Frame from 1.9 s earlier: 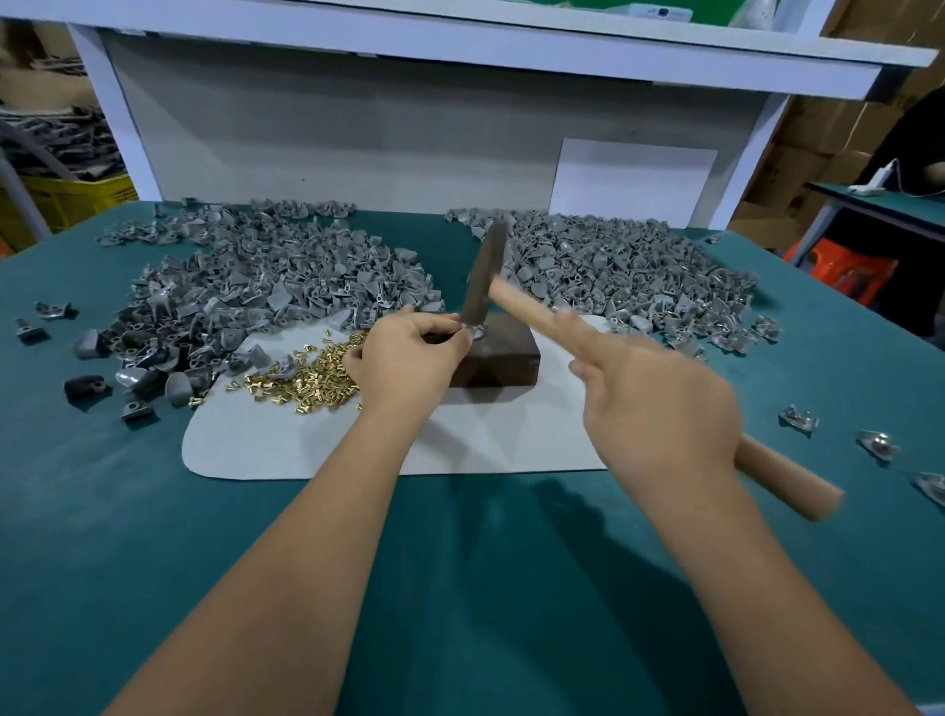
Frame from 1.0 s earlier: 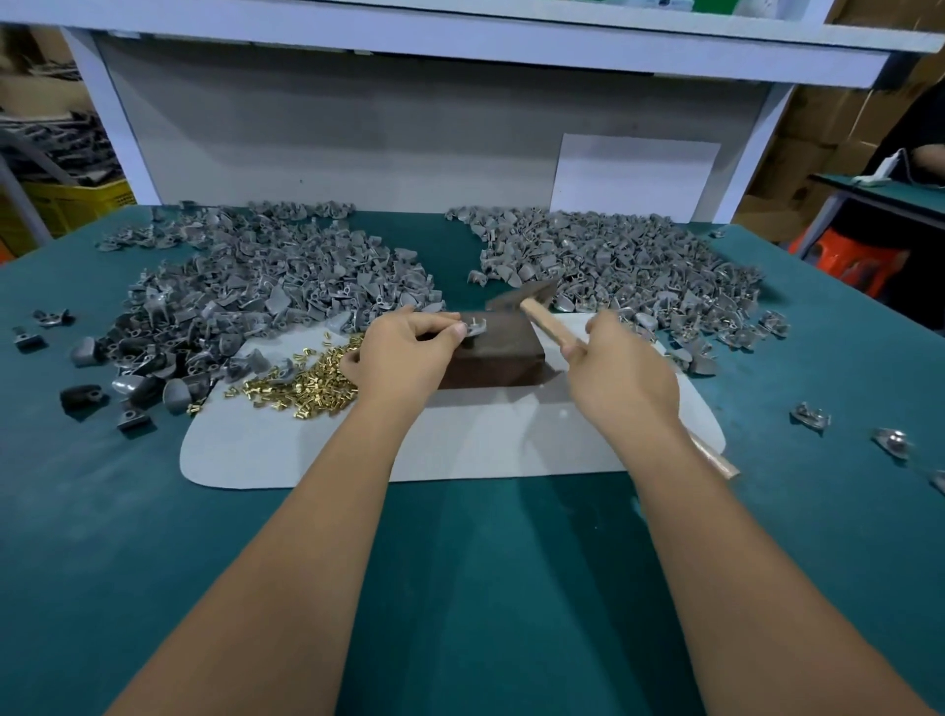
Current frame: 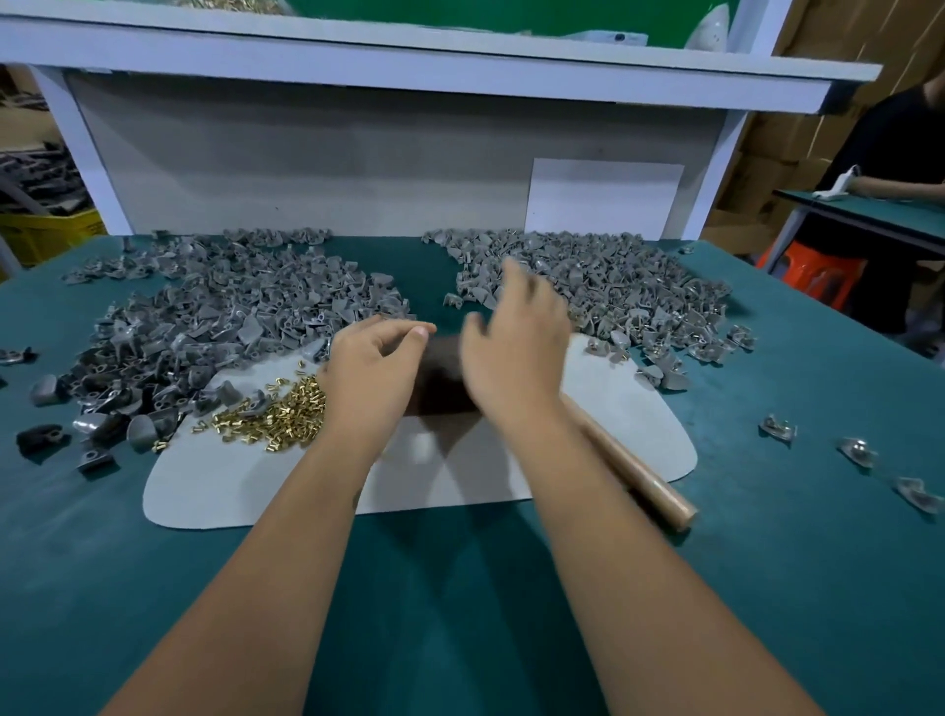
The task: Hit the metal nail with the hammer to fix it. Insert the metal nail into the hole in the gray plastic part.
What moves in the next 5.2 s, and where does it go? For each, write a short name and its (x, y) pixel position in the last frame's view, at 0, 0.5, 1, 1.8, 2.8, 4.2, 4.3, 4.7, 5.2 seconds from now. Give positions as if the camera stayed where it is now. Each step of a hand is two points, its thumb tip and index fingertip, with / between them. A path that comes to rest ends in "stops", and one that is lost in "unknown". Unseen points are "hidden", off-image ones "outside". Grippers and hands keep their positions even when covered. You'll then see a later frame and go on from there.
gray plastic part: hidden hidden hidden (287, 300) (443, 332) (442, 354) stops
small brass nail: hidden hidden hidden hidden (486, 299) hidden hidden (456, 342) (446, 348)
left hand: (419, 325)/(439, 324) (230, 272)/(270, 274) (190, 364)/(211, 361) (300, 311)/(290, 282) (438, 334)/(441, 316) (437, 359)/(441, 355) stops
right hand: (475, 309)/(513, 252) (365, 374)/(349, 349) (299, 429)/(288, 418) (296, 436)/(298, 431) (488, 301)/(485, 296) (456, 346)/(438, 299) (458, 346)/(438, 301) (478, 334)/(453, 333) (449, 344)/(447, 351)

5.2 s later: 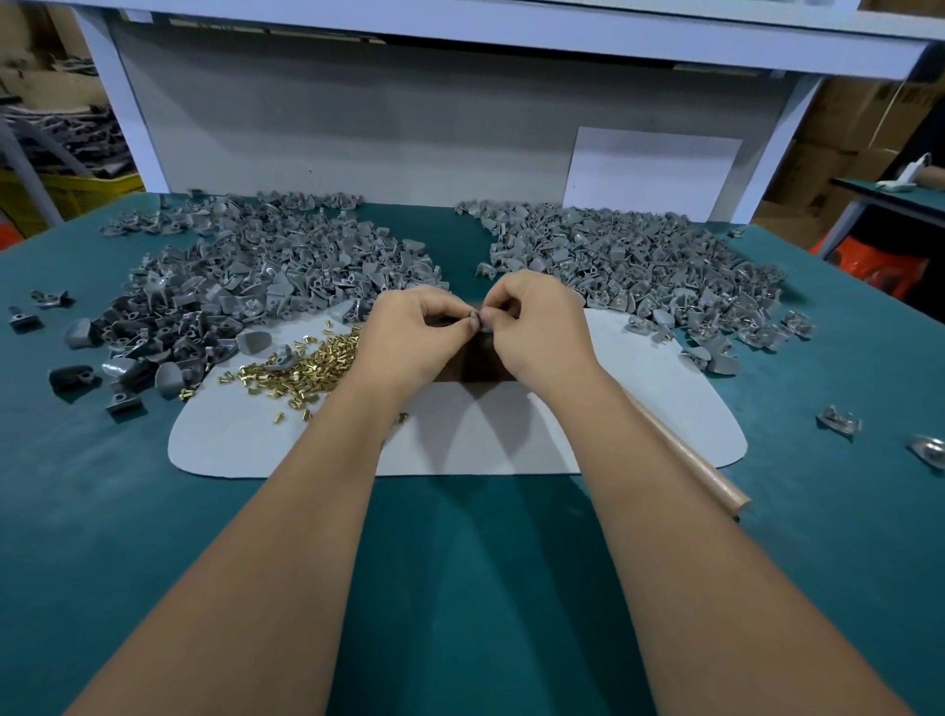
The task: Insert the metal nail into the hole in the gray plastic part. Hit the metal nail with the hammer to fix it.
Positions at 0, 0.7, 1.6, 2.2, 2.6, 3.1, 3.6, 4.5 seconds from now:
wooden-handled hammer: (635, 403) (635, 403) (635, 403) (635, 403) (632, 389) (663, 355) (684, 341) (657, 350)
right hand: (484, 309)/(481, 315) (515, 284)/(490, 307) (487, 307)/(486, 319) (565, 266)/(542, 292) (579, 370)/(599, 383) (643, 350)/(634, 313) (628, 306)/(619, 243) (603, 323)/(592, 262)

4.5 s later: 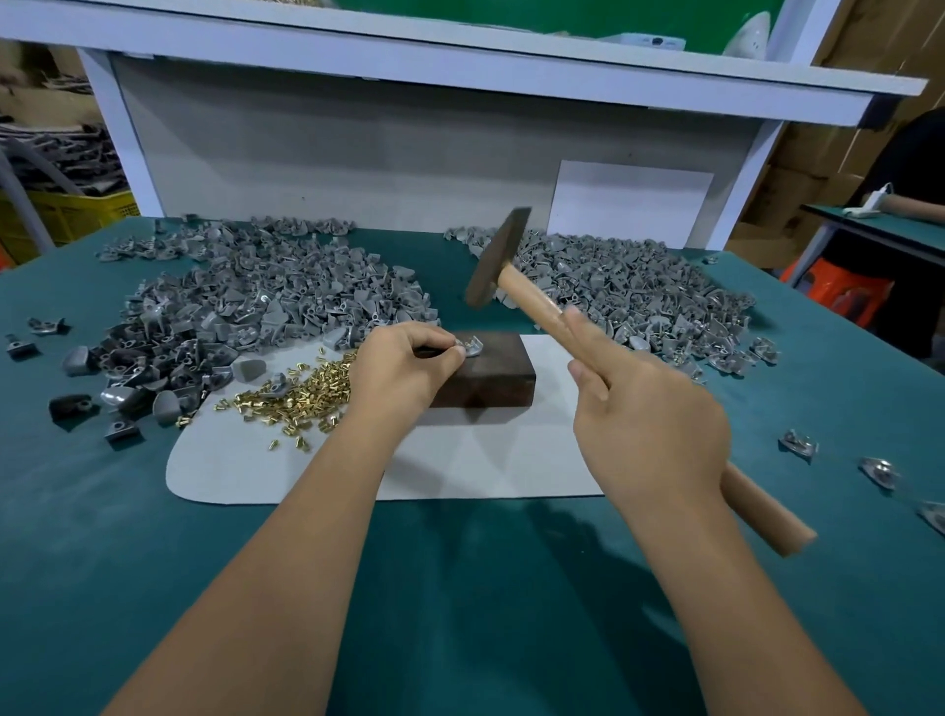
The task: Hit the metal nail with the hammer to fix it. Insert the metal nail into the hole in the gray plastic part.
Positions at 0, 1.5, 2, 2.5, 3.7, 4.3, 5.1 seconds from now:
wooden-handled hammer: (628, 384) (624, 397) (650, 410) (652, 441) (636, 451) stops
gray plastic part: (471, 347) (471, 348) (484, 323) (494, 299) hidden hidden hidden
small brass nail: (472, 343) (473, 345) (485, 319) (494, 293) hidden hidden hidden
left hand: (464, 347)/(466, 345) (462, 347)/(462, 344) (473, 326)/(478, 324) (479, 299)/(483, 300) (402, 304)/(420, 292) (254, 370)/(266, 356) (388, 291)/(379, 278)
right hand: (579, 358)/(569, 302) (581, 368)/(566, 313) (612, 370)/(624, 371) (615, 395)/(621, 399) (643, 297)/(672, 281) (374, 386)/(365, 364) (357, 409)/(349, 414)

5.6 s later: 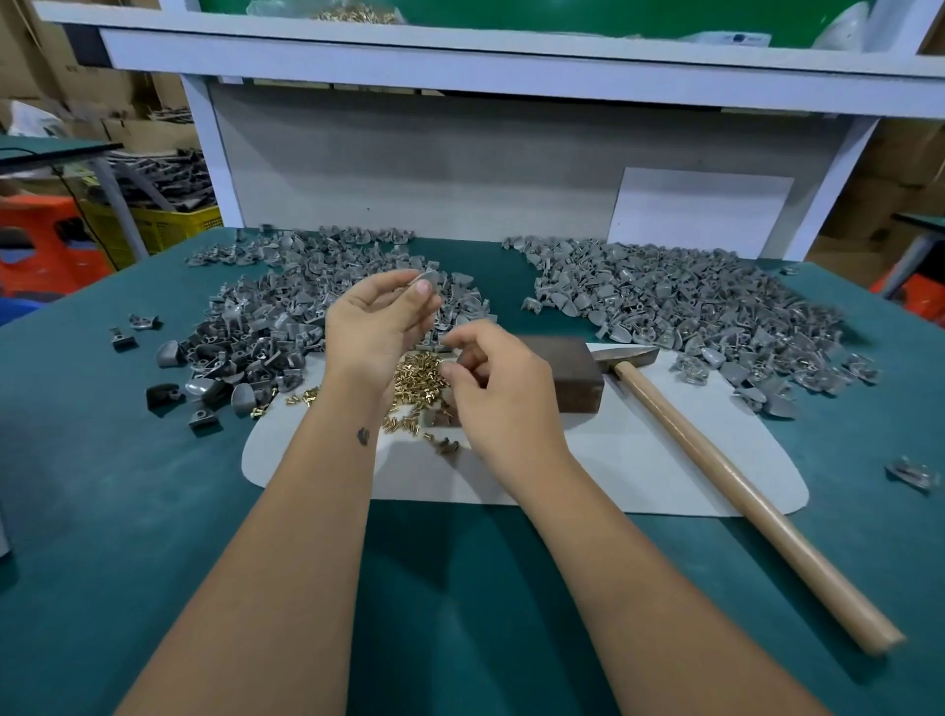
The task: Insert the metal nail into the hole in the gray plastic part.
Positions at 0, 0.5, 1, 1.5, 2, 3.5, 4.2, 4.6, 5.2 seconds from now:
gray plastic part: (430, 281) (457, 307) (504, 327) (503, 332) (514, 357) stops
small brass nail: hidden (475, 331) (569, 327) (565, 325) (586, 306) (555, 330) (527, 346) (526, 347) (520, 350)
left hand: (428, 290)/(422, 277) (454, 307)/(453, 290) (503, 341)/(503, 305) (517, 328)/(517, 315) (504, 300)/(515, 310) (425, 311)/(430, 295) (511, 355)/(517, 350) stops
right hand: (443, 363)/(436, 346) (481, 337)/(471, 329) (572, 334)/(566, 322) (566, 321)/(564, 325) (592, 308)/(584, 307) (561, 323)/(554, 324) (534, 345)/(523, 347) stops

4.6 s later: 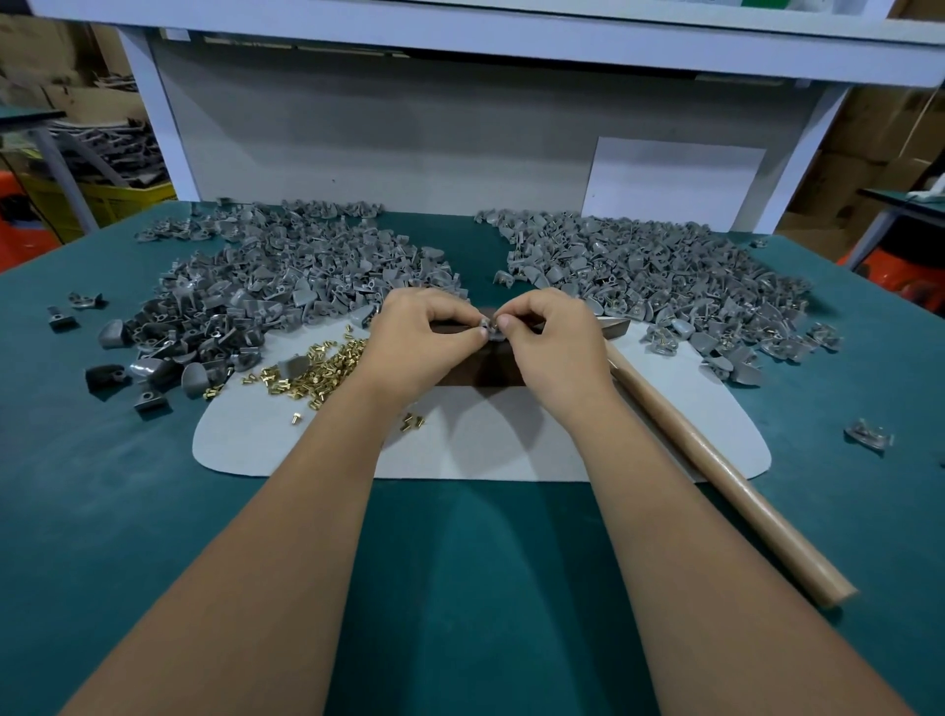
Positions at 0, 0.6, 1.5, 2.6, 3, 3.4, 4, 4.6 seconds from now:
left hand: (480, 332)/(486, 324) (478, 332)/(482, 324) (483, 324)/(491, 318) (482, 328)/(493, 317) (481, 329)/(491, 319) (483, 323)/(488, 320) (489, 310)/(496, 329) (486, 316)/(498, 326)
right hand: (501, 316)/(494, 318) (499, 315)/(493, 325) (528, 303)/(515, 300) (495, 314)/(496, 319) (497, 316)/(495, 323) (532, 308)/(507, 296) (491, 323)/(494, 304) (491, 325)/(493, 318)

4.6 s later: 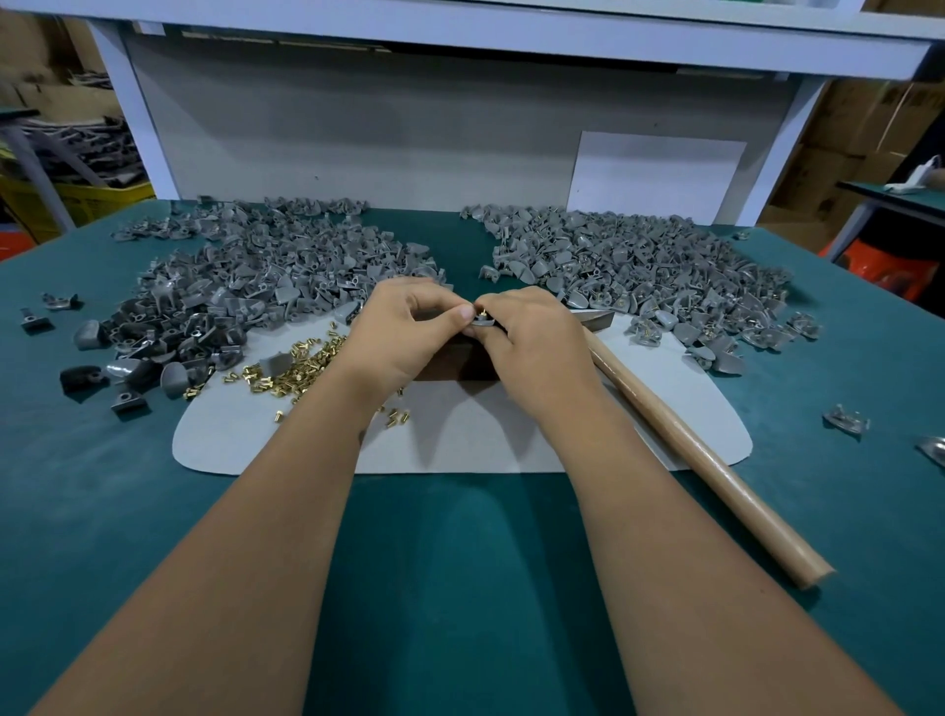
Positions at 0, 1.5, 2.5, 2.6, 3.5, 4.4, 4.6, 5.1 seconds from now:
wooden-handled hammer: (666, 424) (666, 424) (666, 424) (666, 424) (666, 424) (674, 427) (683, 419) (694, 352)
left hand: (470, 310)/(482, 319) (481, 316)/(485, 310) (486, 322)/(483, 320) (487, 321)/(481, 319) (479, 313)/(479, 314) stops
right hand: (475, 318)/(478, 312) (491, 299)/(489, 313) (489, 308)/(489, 317) (491, 309)/(489, 318) (537, 297)/(509, 291) (624, 397)/(646, 392) (638, 392)/(646, 393) (617, 314)/(608, 270)

